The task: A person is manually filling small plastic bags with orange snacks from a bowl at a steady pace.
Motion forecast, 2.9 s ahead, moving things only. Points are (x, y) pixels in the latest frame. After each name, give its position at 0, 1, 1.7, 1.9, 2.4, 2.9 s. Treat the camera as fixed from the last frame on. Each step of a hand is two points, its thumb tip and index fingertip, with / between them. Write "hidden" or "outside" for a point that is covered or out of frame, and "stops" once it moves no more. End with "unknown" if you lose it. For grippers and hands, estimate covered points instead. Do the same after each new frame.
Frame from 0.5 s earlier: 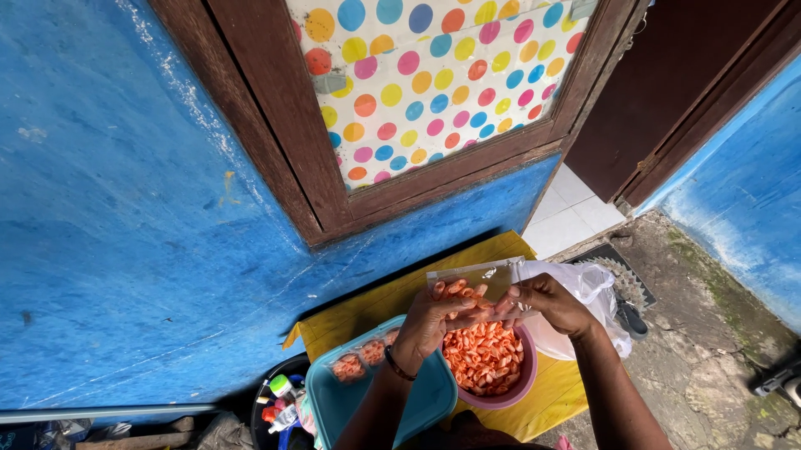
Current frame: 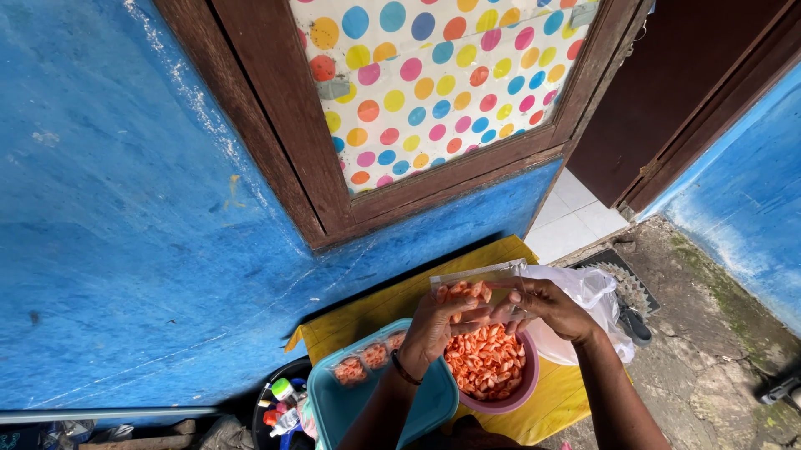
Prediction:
right hand: (507, 292)/(488, 286) (515, 306)/(496, 292) (518, 303)/(496, 301) (523, 295)/(504, 299) (523, 291)/(507, 288) (513, 301)/(512, 319)

